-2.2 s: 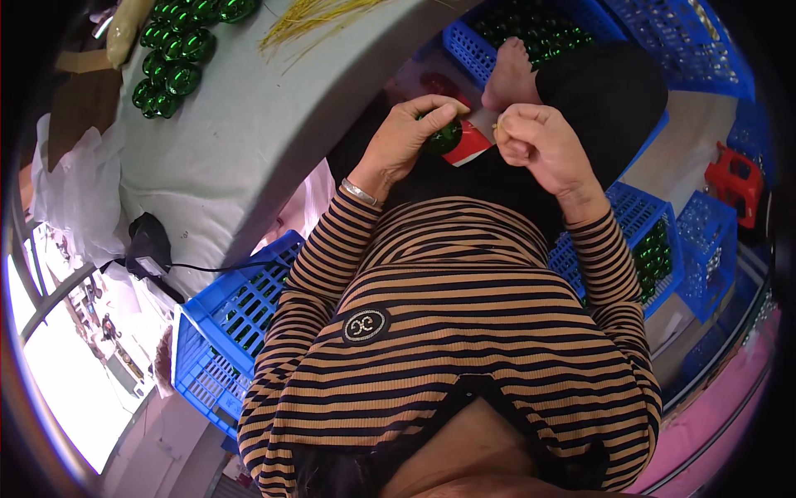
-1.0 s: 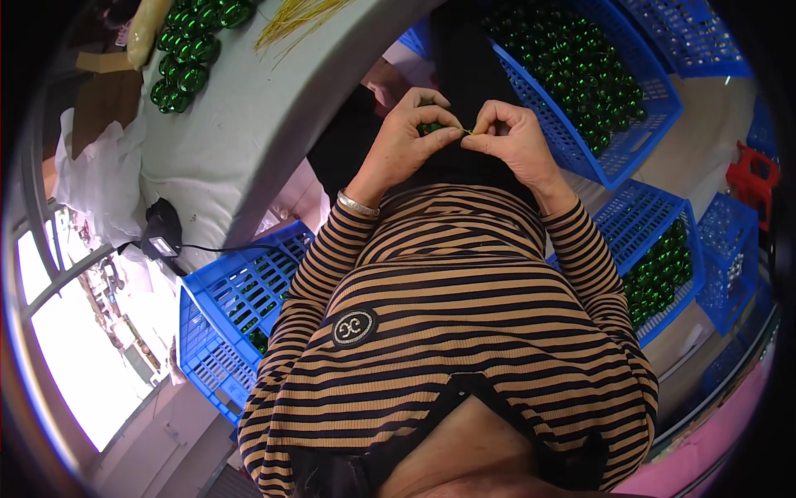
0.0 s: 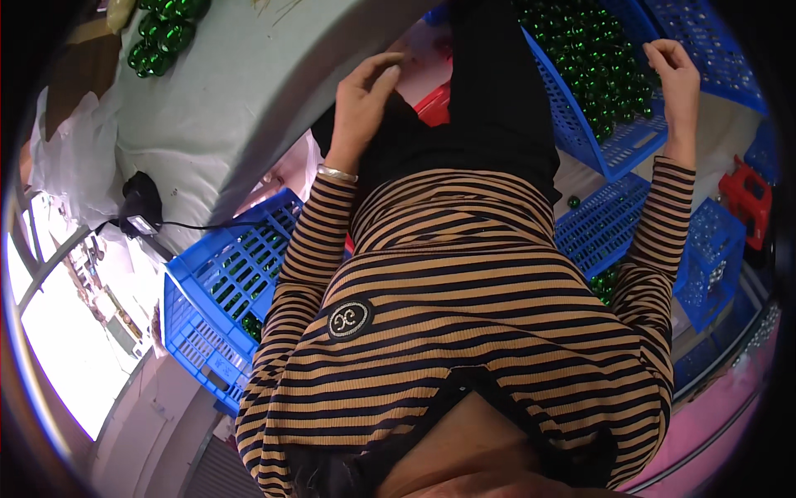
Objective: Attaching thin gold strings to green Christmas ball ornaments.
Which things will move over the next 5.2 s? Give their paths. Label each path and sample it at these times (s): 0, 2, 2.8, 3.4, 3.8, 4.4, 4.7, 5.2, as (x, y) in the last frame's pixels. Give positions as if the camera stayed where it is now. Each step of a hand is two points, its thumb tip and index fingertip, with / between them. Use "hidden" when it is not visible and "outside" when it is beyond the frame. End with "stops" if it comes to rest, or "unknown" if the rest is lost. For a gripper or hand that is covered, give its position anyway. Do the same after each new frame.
green ball ornament: hidden hidden outside outside (411, 77) (399, 87) (380, 101) (373, 96)
thin gold string: hidden hidden hidden outside (426, 14) outside outside outside
left hand: (396, 70)/(401, 59) (348, 56)/(357, 47) outside (235, 6)/outside (383, 58)/(414, 49) (385, 74)/(401, 58) (369, 87)/(379, 72) (361, 88)/(371, 69)
right hand: (644, 49)/(644, 48) outside outside outside (454, 19)/(447, 16) outside outside outside

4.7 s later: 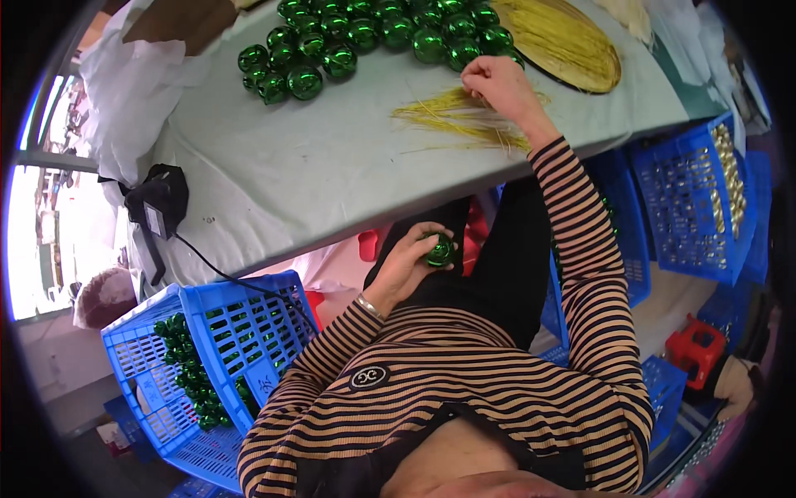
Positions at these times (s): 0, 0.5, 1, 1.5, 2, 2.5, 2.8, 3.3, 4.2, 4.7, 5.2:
green ball ornament: (437, 250) (432, 244) (431, 247) (434, 245) (448, 233) (461, 245) (459, 250) (457, 256) (449, 251) (452, 260) (446, 253)
thin gold string: (465, 80) (452, 62) (454, 59) (483, 58) (481, 245) (474, 244) (464, 236) (468, 266) (486, 249) (484, 261) (475, 251)
left hand: (436, 237)/(443, 225) (429, 235)/(438, 220) (422, 233)/(435, 221) (422, 230)/(437, 220) (437, 223)/(451, 208) (466, 244)/(470, 228) (459, 229)/(467, 229) (468, 227)/(474, 228) (471, 252)/(472, 249) (472, 252)/(471, 253) (469, 263)/(469, 258)
right hand: (467, 79)/(467, 79) (463, 66)/(463, 67) (463, 63)/(460, 67) (493, 63)/(487, 63) (494, 258)/(493, 262) (483, 258)/(482, 262) (479, 256)/(475, 256) (489, 255)/(481, 258) (494, 253)/(493, 251) (503, 260)/(501, 262) (484, 251)/(484, 247)

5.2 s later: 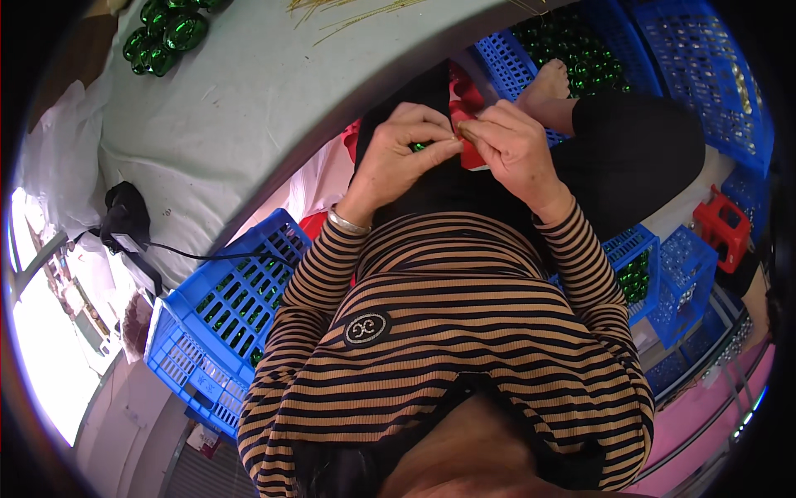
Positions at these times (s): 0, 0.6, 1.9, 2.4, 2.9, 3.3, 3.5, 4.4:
green ball ornament: (422, 147) (421, 152) (696, 60) hidden hidden hidden hidden hidden
thin gold string: (458, 136) (466, 156) hidden hidden hidden hidden hidden hidden
left hand: (454, 152)/(454, 145) (455, 167)/(455, 160) (462, 120)/(470, 106) (482, 136)/(478, 134) (481, 130)/(470, 135) (360, 73)/(363, 72) outside outside
right hand: (469, 133)/(468, 128) (465, 173)/(482, 168) (691, 77)/(695, 76) (687, 170)/(681, 169) outside outside outside outside

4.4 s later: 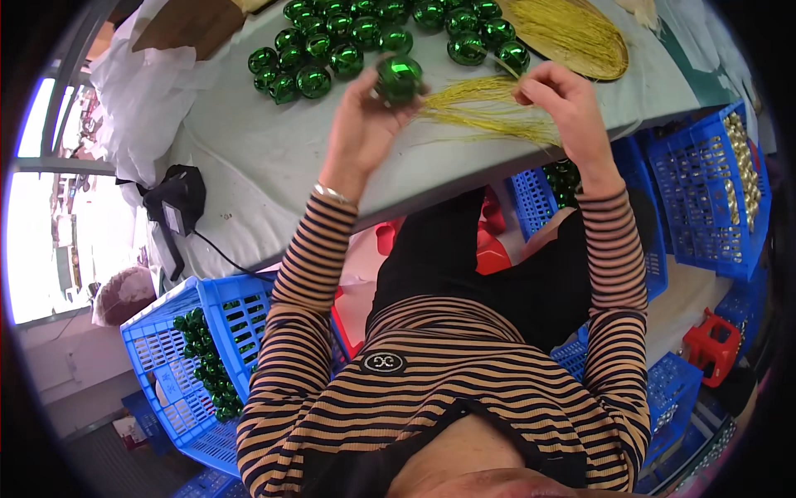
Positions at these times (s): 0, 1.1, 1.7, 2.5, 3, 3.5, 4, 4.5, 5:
green ball ornament: (399, 81) (481, 205) (483, 235) (482, 235) (482, 231) (472, 245) (470, 260) (477, 264) (472, 248)
thin gold string: (511, 72) (504, 222) (486, 206) (486, 230) (506, 220) (495, 233) (481, 255) (502, 248) (500, 245)
left hand: (382, 74)/(396, 57) (483, 204)/(485, 179) (485, 208)/(497, 214) (487, 210)/(498, 212) (489, 214)/(497, 211) (491, 228)/(498, 230) (487, 243)/(489, 254) (493, 243)/(495, 259) (493, 249)/(494, 251)
right hand: (523, 88)/(519, 92) (517, 250)/(515, 251) (503, 238)/(503, 243) (515, 243)/(513, 234) (504, 244)/(495, 232) (500, 253)/(495, 242) (517, 245)/(516, 233) (512, 254)/(510, 246) (508, 235)/(507, 230)

